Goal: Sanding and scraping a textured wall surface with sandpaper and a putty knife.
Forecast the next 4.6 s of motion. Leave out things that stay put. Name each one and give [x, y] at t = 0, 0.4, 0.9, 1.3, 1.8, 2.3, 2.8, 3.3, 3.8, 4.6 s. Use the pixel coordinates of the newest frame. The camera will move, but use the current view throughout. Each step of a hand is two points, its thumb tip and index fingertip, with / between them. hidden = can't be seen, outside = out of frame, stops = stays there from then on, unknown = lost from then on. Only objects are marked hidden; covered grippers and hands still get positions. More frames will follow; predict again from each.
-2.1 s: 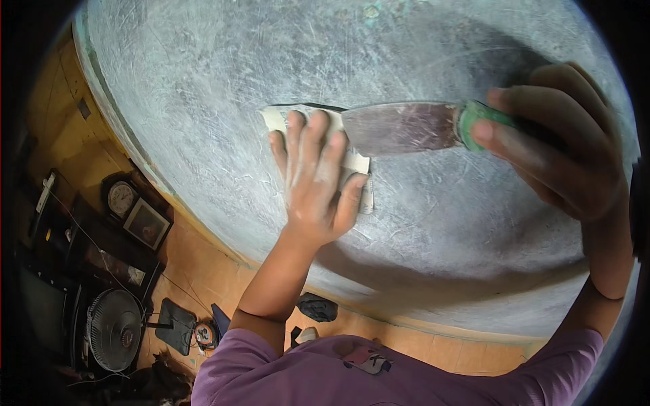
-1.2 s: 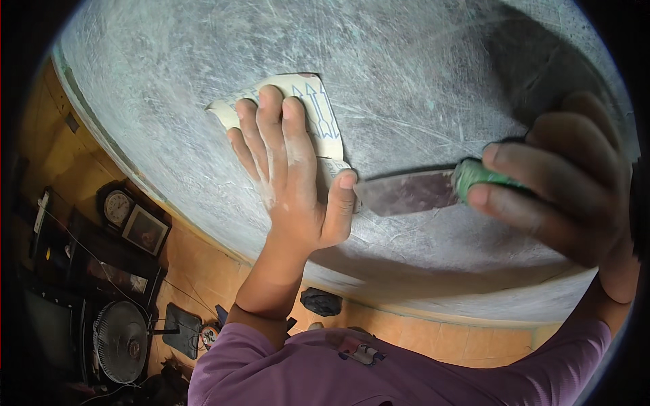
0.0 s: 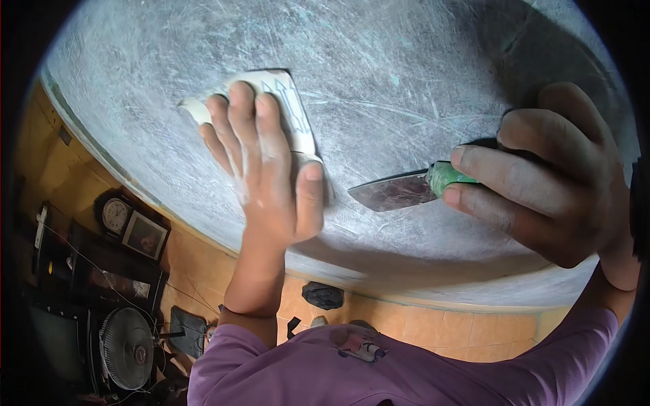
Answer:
cream folded sandpaper sheet: [262, 124] [253, 120] [278, 144] [274, 129] [280, 157] [276, 161] [272, 137] [265, 132] [278, 154] [282, 154]
green-handled putty knife: [429, 183] [427, 180] [431, 177] [433, 179] [435, 182] [435, 186] [439, 184] [442, 185] stops
left hand: [315, 165]/[264, 93] [310, 164]/[257, 92] [326, 173]/[287, 105] [329, 165]/[286, 94] [325, 183]/[289, 122] [321, 185]/[285, 125] [324, 174]/[284, 106] [322, 176]/[280, 106] [331, 191]/[287, 128] [337, 190]/[301, 123]
right hand: [462, 198]/[448, 186] [471, 189]/[455, 174] [489, 192]/[478, 180] [487, 196]/[457, 174] [476, 192]/[456, 177] [481, 190]/[457, 180] [480, 193]/[454, 183] [482, 194]/[462, 181] [486, 203]/[469, 188] [484, 202]/[465, 187]

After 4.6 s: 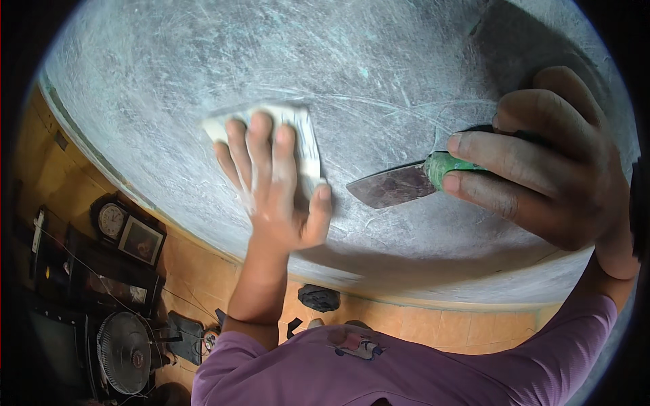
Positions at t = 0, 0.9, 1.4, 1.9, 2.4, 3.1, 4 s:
cream folded sandpaper sheet: [270, 151] [290, 112] [258, 132] [270, 149] [252, 156] [251, 162] [264, 154]
green-handled putty knife: [427, 175] [432, 166] [437, 186] stops
left hand: [325, 186]/[287, 121] [341, 174]/[308, 86] [309, 177]/[285, 110] [318, 189]/[289, 126] [302, 188]/[264, 131] [302, 191]/[264, 137] [315, 190]/[283, 132]
right hand: [468, 190]/[445, 174] [474, 190]/[458, 166] [470, 208]/[455, 192] [488, 194]/[469, 178] [472, 202]/[453, 188] [470, 184]/[450, 171] [470, 202]/[453, 192]

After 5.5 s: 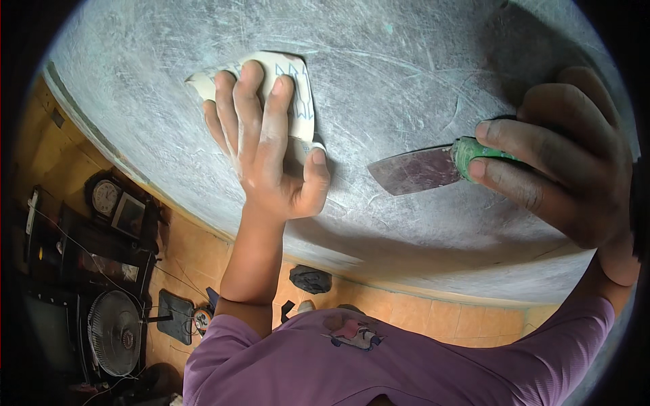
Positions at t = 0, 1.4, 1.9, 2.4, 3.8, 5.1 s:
cream folded sandpaper sheet: [260, 106] hidden [293, 148] [287, 158] [290, 160] [284, 144]
green-handled putty knife: [453, 161] [456, 157] [467, 167] [459, 163] [475, 164] [470, 165]
right hand: [473, 199]/[462, 182] [419, 173]/[366, 148] [517, 178]/[501, 161] [499, 180]/[481, 164] [520, 177]/[513, 163] [515, 164]/[501, 148]

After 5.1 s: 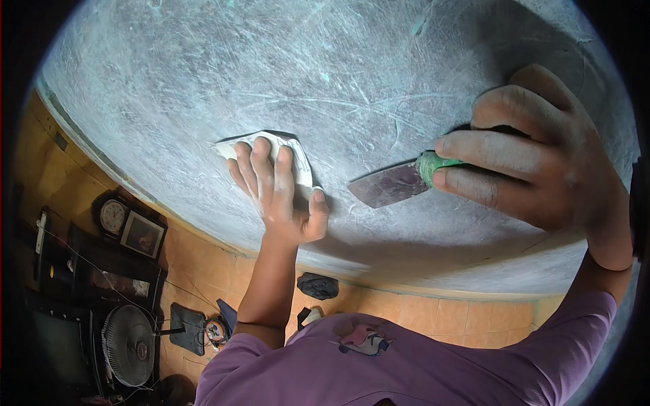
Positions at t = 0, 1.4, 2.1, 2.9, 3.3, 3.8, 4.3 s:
cream folded sandpaper sheet: [270, 166] [273, 164] [271, 164] [269, 164] [268, 149] [278, 153] [285, 163]
right hand: [467, 167]/[447, 155] [456, 181]/[437, 167] unknown

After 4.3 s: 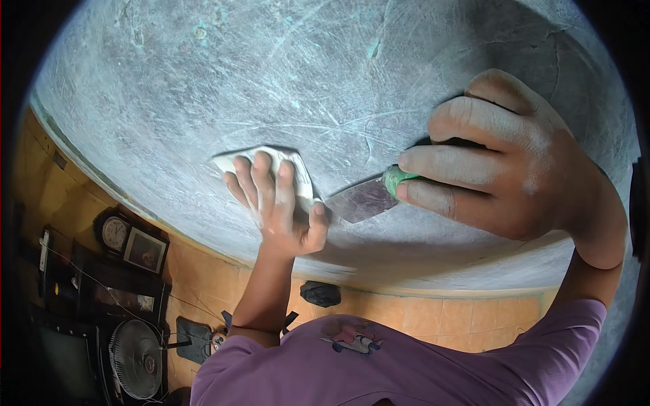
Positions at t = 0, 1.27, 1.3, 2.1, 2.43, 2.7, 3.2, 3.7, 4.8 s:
cream folded sandpaper sheet: [270, 180] [244, 151] [248, 154] [251, 172] [260, 183] [242, 158] [238, 160] [237, 155] [292, 178]
left hand: [317, 201]/[284, 152] [303, 183]/[261, 126] [305, 185]/[263, 130] [302, 197]/[265, 150] [306, 203]/[270, 160] [300, 187]/[254, 135] [295, 187]/[244, 138] [296, 184]/[246, 134] [329, 205]/[319, 155]

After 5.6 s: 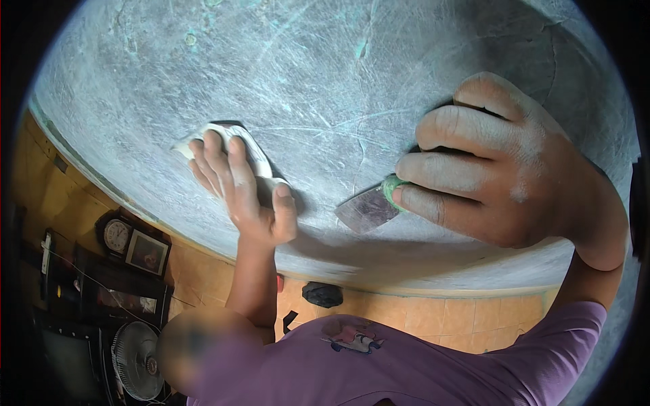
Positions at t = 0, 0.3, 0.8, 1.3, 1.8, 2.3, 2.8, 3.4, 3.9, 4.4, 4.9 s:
cream folded sandpaper sheet: [229, 159] [230, 173] [226, 167] [253, 149] [265, 149] [251, 153] [222, 150] [222, 160] [213, 159] [197, 164] [166, 162]
green-handled putty knife: [387, 195] [386, 197] [388, 198] [388, 201] [392, 204] [392, 206] [382, 205] [366, 201] [330, 187] [156, 150] [92, 158]
left hand: [286, 186]/[237, 137] [280, 194]/[237, 149] [283, 188]/[233, 140] [314, 182]/[270, 123] [323, 187]/[290, 127] [307, 187]/[268, 131] [281, 174]/[231, 124] [275, 178]/[221, 132] [264, 176]/[209, 133] [230, 177]/[189, 137] [194, 176]/[158, 142]
right hand: [446, 202]/[427, 191] [445, 205]/[426, 197] [444, 205]/[425, 194] [443, 206]/[424, 197] [448, 212]/[431, 198] [447, 213]/[432, 200] [435, 213]/[419, 198] [425, 197]/[400, 193] [389, 180]/[360, 176] [198, 118]/[150, 138] [112, 131]/[87, 142]

